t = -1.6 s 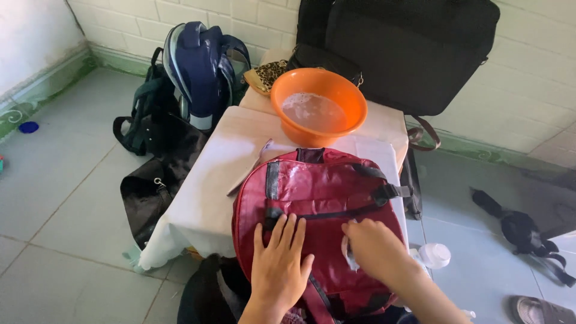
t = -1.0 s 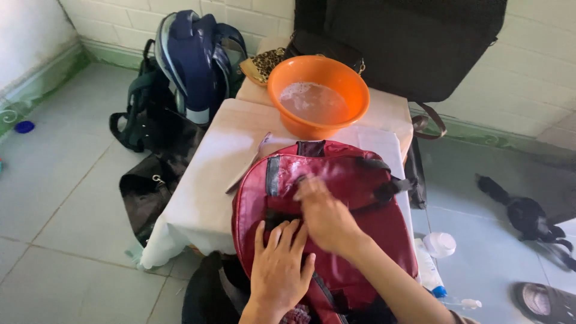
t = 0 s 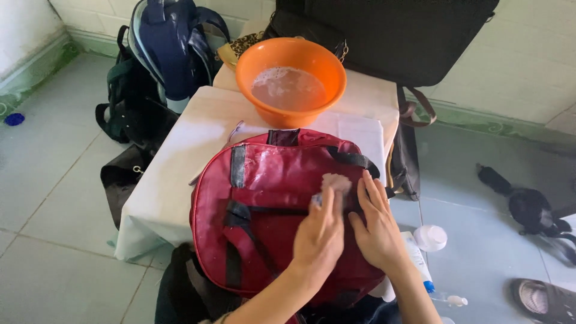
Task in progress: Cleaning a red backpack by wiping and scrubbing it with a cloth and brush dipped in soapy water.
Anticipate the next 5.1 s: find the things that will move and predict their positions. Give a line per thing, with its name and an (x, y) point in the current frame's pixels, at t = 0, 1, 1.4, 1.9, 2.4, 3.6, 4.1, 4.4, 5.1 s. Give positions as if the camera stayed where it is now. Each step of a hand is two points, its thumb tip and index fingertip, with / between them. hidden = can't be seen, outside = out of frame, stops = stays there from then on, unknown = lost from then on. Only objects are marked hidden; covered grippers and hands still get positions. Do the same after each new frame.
grey cleaning cloth: (332, 188) (273, 194) (256, 185) (294, 186) (285, 153) (258, 164) (287, 85) (287, 90) (286, 100)
left hand: (330, 220)/(332, 190) (336, 242)/(325, 208) (288, 219)/(272, 185) (330, 224)/(324, 182) (328, 190)/(322, 160) (285, 186)/(284, 184) (288, 83)/(290, 81) (282, 107)/(276, 103) (281, 109)/(284, 108)
right hand: (355, 220)/(358, 181) (364, 222)/(355, 181) (371, 222)/(361, 181) (369, 220)/(359, 180) (369, 220)/(360, 182) (366, 215)/(360, 180) (361, 220)/(358, 183) (359, 220)/(355, 183) (355, 225)/(351, 188)

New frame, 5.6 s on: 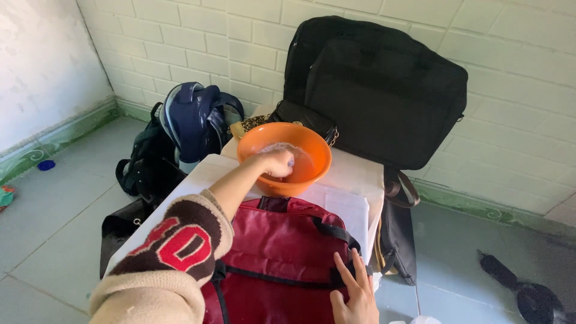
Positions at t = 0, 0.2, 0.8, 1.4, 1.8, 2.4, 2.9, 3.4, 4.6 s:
grey cleaning cloth: (289, 164) (285, 160) (286, 153) (289, 152) (287, 157) (296, 154) (292, 156) (250, 172) (239, 230)
left hand: (285, 169)/(282, 176) (282, 159)/(289, 156) (288, 155)/(287, 161) (299, 145)/(283, 156) (292, 154)/(282, 163) (297, 151)/(281, 161) (294, 152)/(280, 162) (248, 184)/(259, 155) (238, 230)/(238, 237)

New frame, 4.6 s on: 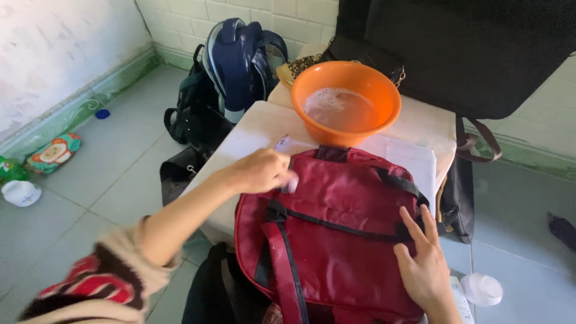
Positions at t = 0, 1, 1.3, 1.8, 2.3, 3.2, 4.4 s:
grey cleaning cloth: (290, 182) (325, 182) (332, 182) (348, 208) (336, 213) (290, 191) (283, 214)
left hand: (289, 182)/(289, 189) (320, 182)/(319, 181) (325, 183)/(334, 182) (343, 212)/(347, 216) (330, 215)/(326, 216) (291, 206)/(295, 197) (313, 249)/(307, 211)
right hand: (399, 249)/(402, 210) (399, 249)/(399, 208) (401, 251)/(398, 207) (399, 250)/(394, 210) (391, 239)/(396, 210) (402, 230)/(399, 200) (396, 215)/(409, 196)

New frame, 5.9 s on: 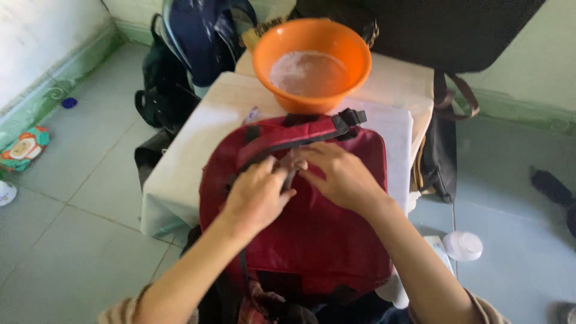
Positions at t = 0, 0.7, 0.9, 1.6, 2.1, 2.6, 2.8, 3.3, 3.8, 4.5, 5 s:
grey cleaning cloth: (292, 167) (301, 155) (305, 159) (306, 180) (312, 200) (318, 203) (293, 188) (299, 196) (322, 182) (346, 174) (345, 207)
left hand: (291, 196)/(281, 179) (285, 160)/(287, 168) (291, 164)/(288, 175) (292, 187)/(295, 195) (316, 207)/(321, 194) (315, 215)/(320, 211) (284, 202)/(286, 198) (304, 214)/(300, 206) (322, 200)/(318, 192) (326, 188)/(331, 187) (330, 227)/(334, 225)
right hand: (300, 175)/(297, 159) (313, 156)/(311, 157) (316, 160)/(319, 163) (316, 182)/(315, 181) (330, 202)/(325, 203) (328, 208)/(325, 212) (304, 188)/(294, 187) (309, 195)/(304, 200) (339, 176)/(334, 179) (364, 176)/(371, 187) (361, 219)/(363, 224)

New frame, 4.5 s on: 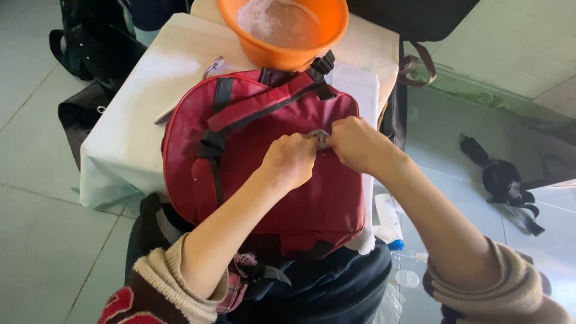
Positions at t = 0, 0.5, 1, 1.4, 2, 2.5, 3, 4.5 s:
grey cleaning cloth: (320, 140) (320, 172) (315, 197) (313, 190) (330, 137) (333, 104) (414, 162) (302, 288)
left hand: (299, 153)/(303, 153) (305, 191)/(307, 190) (306, 208)/(314, 214) (221, 213)/(226, 184) (211, 176)/(200, 143) (209, 177)/(198, 144) (212, 186)/(199, 152) (317, 322)/(306, 253)
right hand: (336, 143)/(342, 153) (335, 184)/(336, 189) (308, 216)/(319, 193) (320, 201)/(316, 190) (338, 148)/(338, 144) (342, 112)/(340, 111) (421, 172)/(411, 160) (325, 278)/(307, 247)

